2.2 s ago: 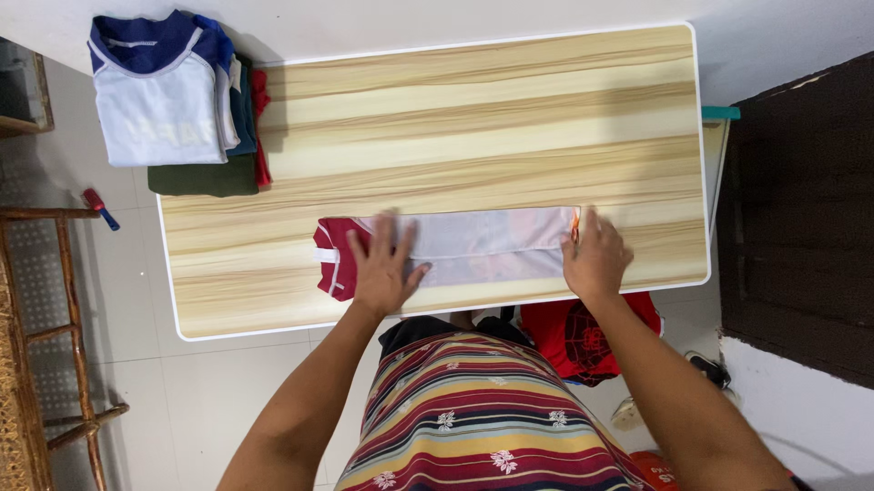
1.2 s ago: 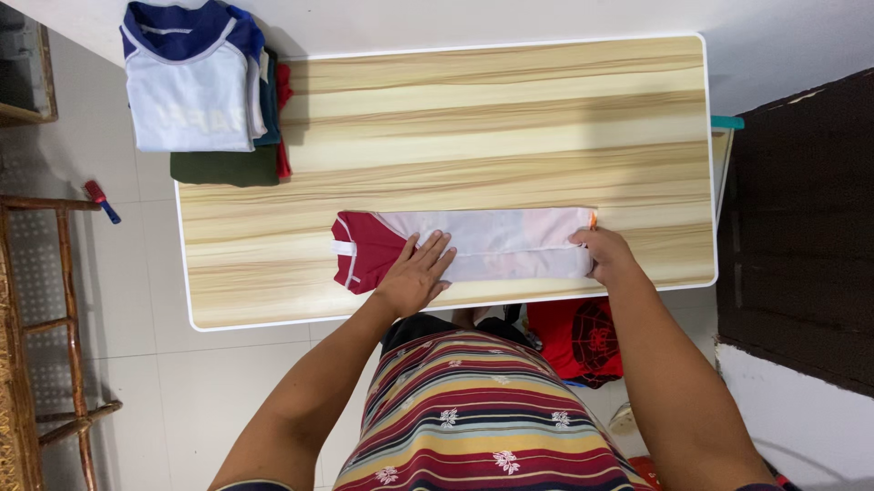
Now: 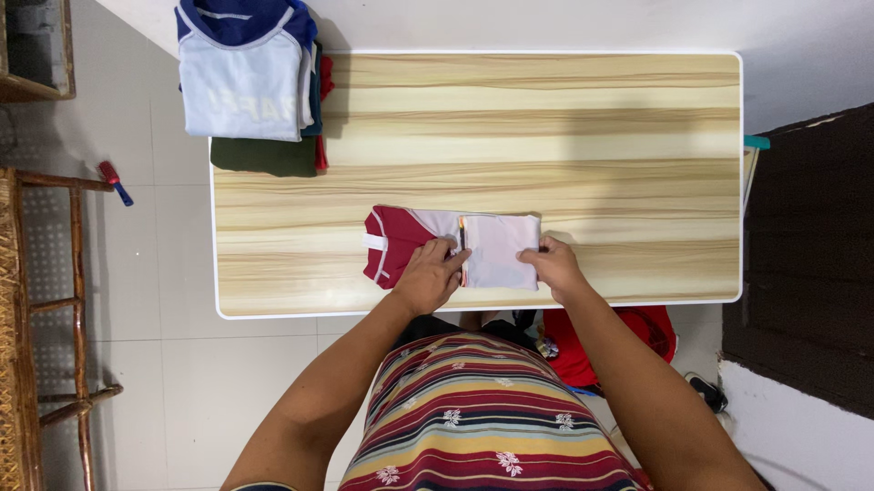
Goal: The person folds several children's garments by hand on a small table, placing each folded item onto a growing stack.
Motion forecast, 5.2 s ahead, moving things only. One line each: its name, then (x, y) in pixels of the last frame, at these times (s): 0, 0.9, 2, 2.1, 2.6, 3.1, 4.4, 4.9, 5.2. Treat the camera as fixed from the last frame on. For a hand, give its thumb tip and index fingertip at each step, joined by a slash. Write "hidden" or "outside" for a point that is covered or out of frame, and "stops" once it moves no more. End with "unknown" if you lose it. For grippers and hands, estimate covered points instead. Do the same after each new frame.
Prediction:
white shirt with crimson collar: (453, 247) (411, 249) (390, 242) (376, 243) (343, 257) (247, 110) (141, 7) stops
red Spider-Man sweatshirt: (615, 341) (615, 341) (615, 341) (615, 341) (615, 341) (615, 341) (615, 341) (615, 341) (694, 351)
left hand: (457, 277)/(466, 250) (394, 254)/(371, 240) (391, 239)/(392, 235) (370, 228)/(395, 226) (355, 260)/(360, 225) (275, 126)/(248, 90) (431, 320)/(434, 303) (469, 347)/(474, 324) (458, 363)/(463, 338)
right hand: (518, 253)/(526, 245) (443, 266)/(442, 243) (419, 261)/(425, 239) (409, 277)/(407, 256) (417, 271)/(422, 232) (342, 140)/(347, 85) (535, 321)/(537, 312) (522, 348)/(531, 343) (531, 342)/(545, 344)

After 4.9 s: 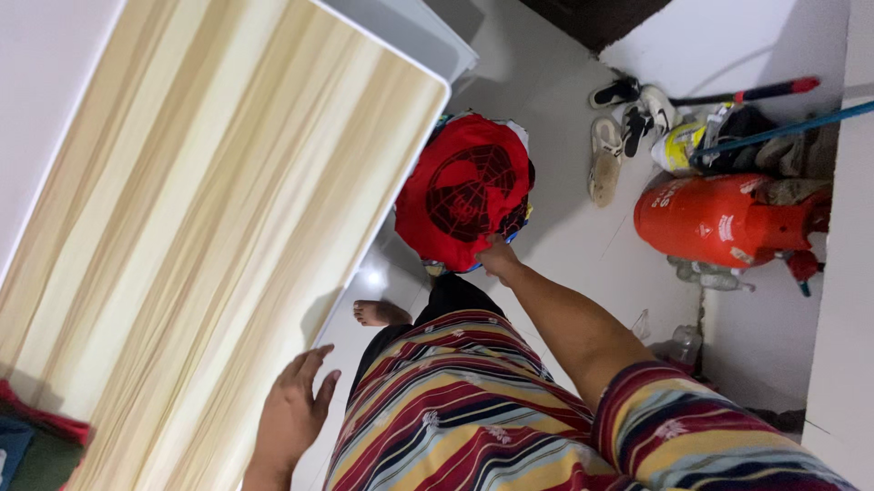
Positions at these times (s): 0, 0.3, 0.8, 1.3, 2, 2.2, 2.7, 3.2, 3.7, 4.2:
red Spider-Man sweatshirt: (463, 191) (477, 196) (485, 204) (455, 268) outside outside outside (26, 448) (124, 314) (163, 307)
left hand: (337, 371)/(330, 346) (347, 385)/(340, 359) (354, 381)/(346, 355) (386, 366)/(368, 323) (305, 401)/(272, 363) (264, 421)/(259, 392) outside/(122, 486) (18, 447)/outside (227, 357)/(200, 333) (261, 369)/(230, 345)
right hand: (475, 255)/(485, 239) (476, 243)/(498, 226) (506, 242)/(507, 248) (417, 293)/(423, 298) (292, 451)/(286, 442) (307, 382)/(306, 359) (299, 269)/(308, 262) (247, 208)/(235, 184) (328, 205)/(311, 185) (385, 227)/(370, 193)

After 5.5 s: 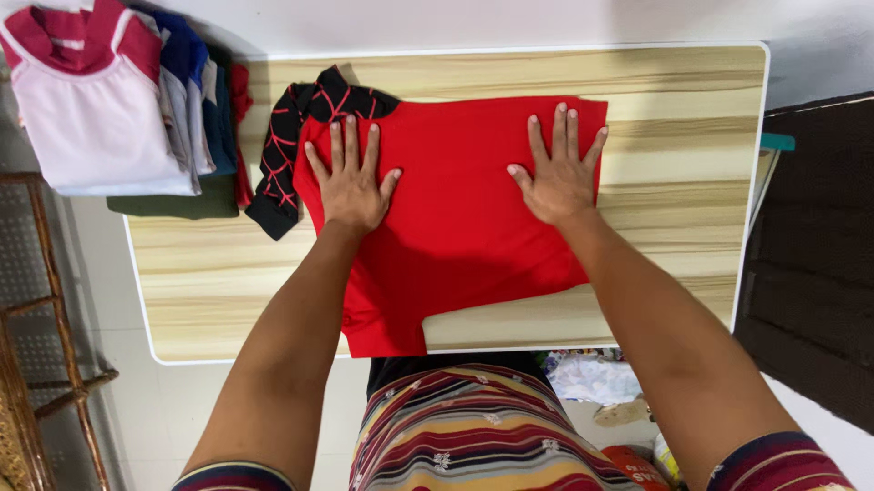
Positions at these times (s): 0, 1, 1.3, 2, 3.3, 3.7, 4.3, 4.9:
red Spider-Man sweatshirt: (451, 205) (444, 207) (448, 200) (433, 208) stops
left hand: (401, 172)/(375, 126) (370, 290)/(355, 252) (359, 344)/(355, 346) (372, 363)/(384, 352) (361, 302)/(358, 295) (357, 298)/(352, 290) (355, 298)/(346, 294) (339, 278)/(340, 262)
right hand: (507, 169)/(533, 120) (516, 268)/(533, 226) (491, 305)/(492, 280) (428, 366)/(430, 345) (487, 223)/(480, 219) (549, 143)/(575, 113) (516, 155)/(520, 145) (479, 222)/(476, 188)

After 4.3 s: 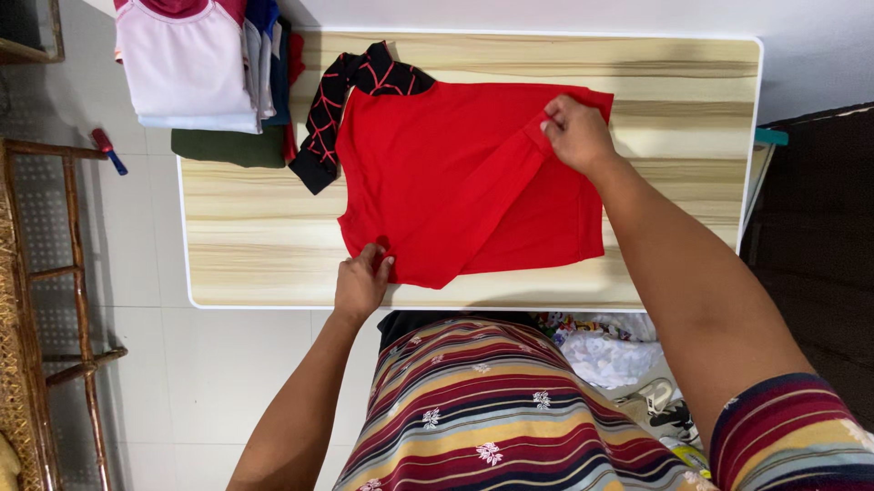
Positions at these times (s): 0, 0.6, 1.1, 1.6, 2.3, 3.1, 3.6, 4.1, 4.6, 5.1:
red Spider-Man sweatshirt: (471, 177) (467, 176) (469, 181) (480, 178) (471, 182) (476, 171) (469, 172) (454, 177) (457, 176) (450, 223)
left hand: (392, 255)/(382, 252) (375, 239)/(377, 223) (309, 160)/(297, 145) (365, 224)/(362, 213) (399, 228)/(396, 196) (374, 112)/(373, 101) (375, 103)/(359, 78) (425, 147)/(420, 93) (402, 290)/(402, 257) (379, 307)/(390, 291)
right hand: (545, 129)/(548, 121) (508, 189)/(507, 158) (481, 216)/(481, 194) (418, 207)/(408, 209) (519, 168)/(506, 161) (522, 190)/(518, 180) (531, 222)/(533, 202) (543, 237)/(547, 224) (538, 291)/(537, 252) (539, 312)/(533, 295)

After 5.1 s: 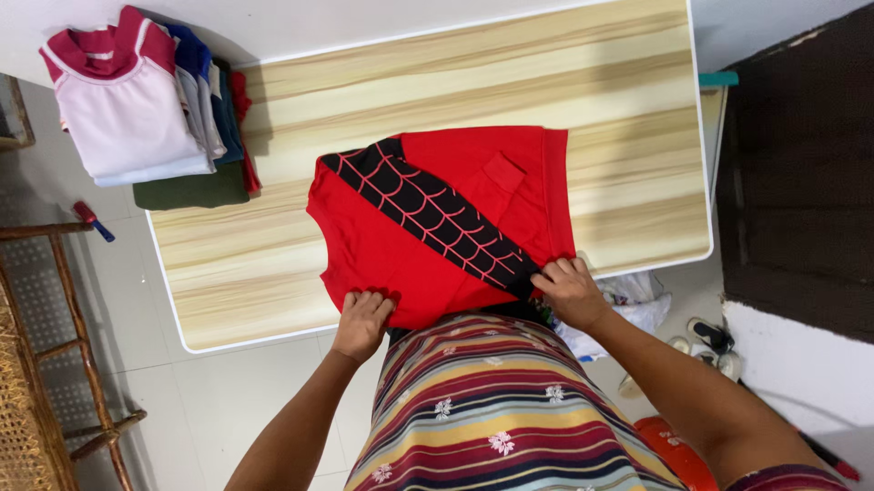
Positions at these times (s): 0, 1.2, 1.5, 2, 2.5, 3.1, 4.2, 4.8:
red Spider-Man sweatshirt: (440, 222) (441, 203) (441, 206) (443, 204) (448, 201) (450, 220) (447, 233) (448, 232)
left hand: (386, 317)/(394, 299) (368, 244)/(365, 239) (403, 270)/(406, 243) (400, 287)/(389, 249) (347, 177)/(345, 149) (366, 207)/(371, 194) (395, 227)/(379, 193) (446, 264)/(442, 226)
right hand: (543, 294)/(534, 278) (539, 229)/(543, 218) (506, 243)/(502, 231) (508, 277)/(506, 241) (543, 168)/(542, 142) (556, 170)/(542, 162) (492, 225)/(506, 188) (541, 206)/(584, 192)

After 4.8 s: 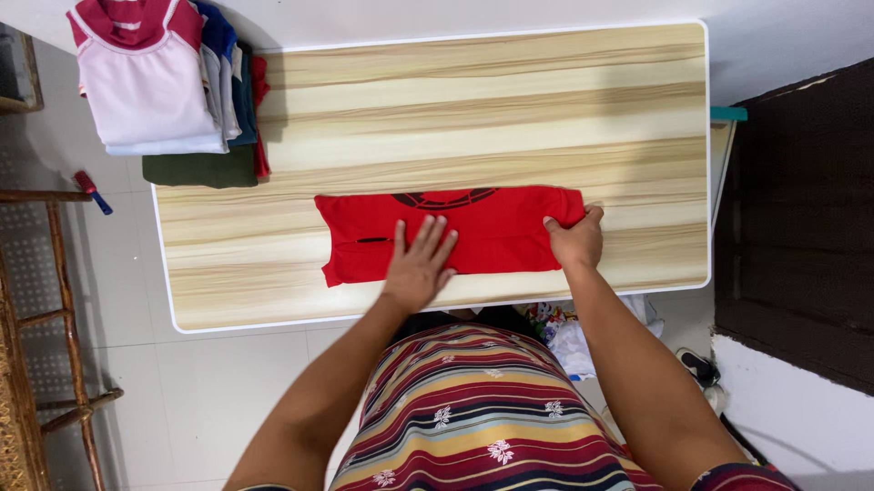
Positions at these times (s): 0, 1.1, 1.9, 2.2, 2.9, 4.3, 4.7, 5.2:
red Spider-Man sweatshirt: (453, 235) (410, 233) (404, 233) (400, 237) (356, 246) (184, 81) (162, 73) (134, 128)
left hand: (449, 267)/(448, 228) (371, 209)/(403, 213) (380, 225)/(371, 219) (359, 241)/(333, 219) (361, 258)/(360, 224) (242, 86)/(214, 28) (210, 76)/(188, 35) (402, 321)/(403, 308)
right hand: (548, 217)/(591, 207) (415, 223)/(433, 192) (448, 221)/(460, 194) (448, 235)/(466, 213) (397, 314)/(393, 285) (298, 128)/(311, 75) (470, 239)/(472, 220) (506, 328)/(510, 330)

